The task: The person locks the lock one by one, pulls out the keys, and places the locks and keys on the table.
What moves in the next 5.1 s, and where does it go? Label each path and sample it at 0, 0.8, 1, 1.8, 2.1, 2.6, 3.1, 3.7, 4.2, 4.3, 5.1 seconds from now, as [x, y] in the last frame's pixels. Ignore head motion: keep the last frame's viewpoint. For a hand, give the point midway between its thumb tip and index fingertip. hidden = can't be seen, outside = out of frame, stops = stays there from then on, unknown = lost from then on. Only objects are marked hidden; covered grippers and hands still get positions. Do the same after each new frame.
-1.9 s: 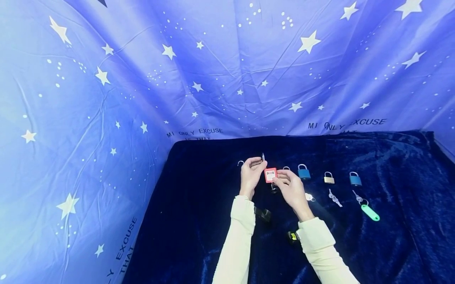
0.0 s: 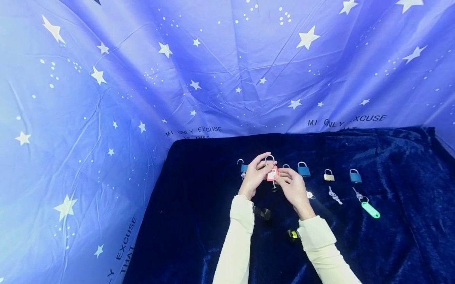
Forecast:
right hand: [282, 173] [284, 178] [282, 178] [279, 181] [276, 184] [276, 185] [279, 185] [282, 186] [282, 186] [282, 185] [278, 181]

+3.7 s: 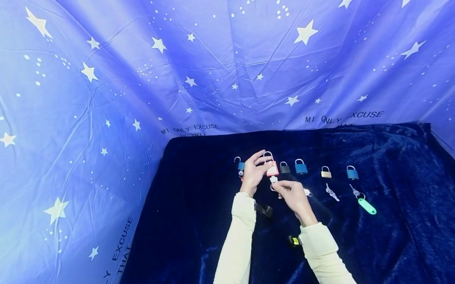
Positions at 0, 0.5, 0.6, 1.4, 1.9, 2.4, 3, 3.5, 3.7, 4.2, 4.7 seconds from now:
red padlock: [271, 167] [271, 167] [271, 166] [269, 165] [259, 155] [261, 160] [267, 165] stops
silver key with ring: [274, 180] [274, 180] [274, 178] [271, 178] [273, 184] [272, 185] [273, 188] [274, 189] [274, 188] [272, 189] hidden
left hand: [275, 156] [274, 156] [274, 155] [273, 154] [263, 146] [266, 149] [273, 157] [271, 158] [270, 158] [261, 155] [243, 155]
right hand: [280, 184] [280, 184] [279, 183] [275, 179] [277, 190] [279, 191] [282, 191] [284, 193] [283, 192] [279, 178] [266, 173]

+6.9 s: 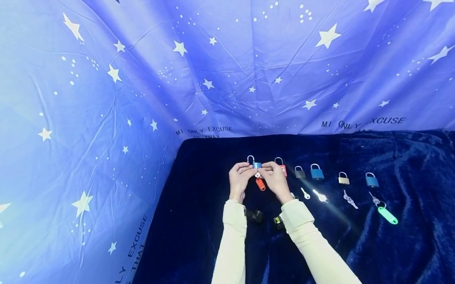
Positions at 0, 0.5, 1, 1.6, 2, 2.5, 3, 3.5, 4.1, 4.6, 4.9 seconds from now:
key with red tag: [260, 182] [260, 183] [263, 186] [263, 186] [263, 186] [263, 189] [267, 191] [267, 191] [264, 189] stops
left hand: [259, 167] [260, 167] [262, 165] [262, 162] [264, 161] [264, 158] [266, 159] stops
right hand: [266, 168] [267, 167] [268, 169] [266, 172] [266, 173] [264, 178] [264, 180] [265, 178] [265, 179] [265, 177] [267, 175]

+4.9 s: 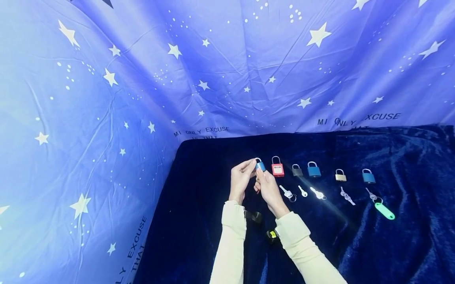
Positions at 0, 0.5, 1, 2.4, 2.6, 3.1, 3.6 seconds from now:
right hand: [263, 173] [260, 174] [260, 178] [261, 194] stops

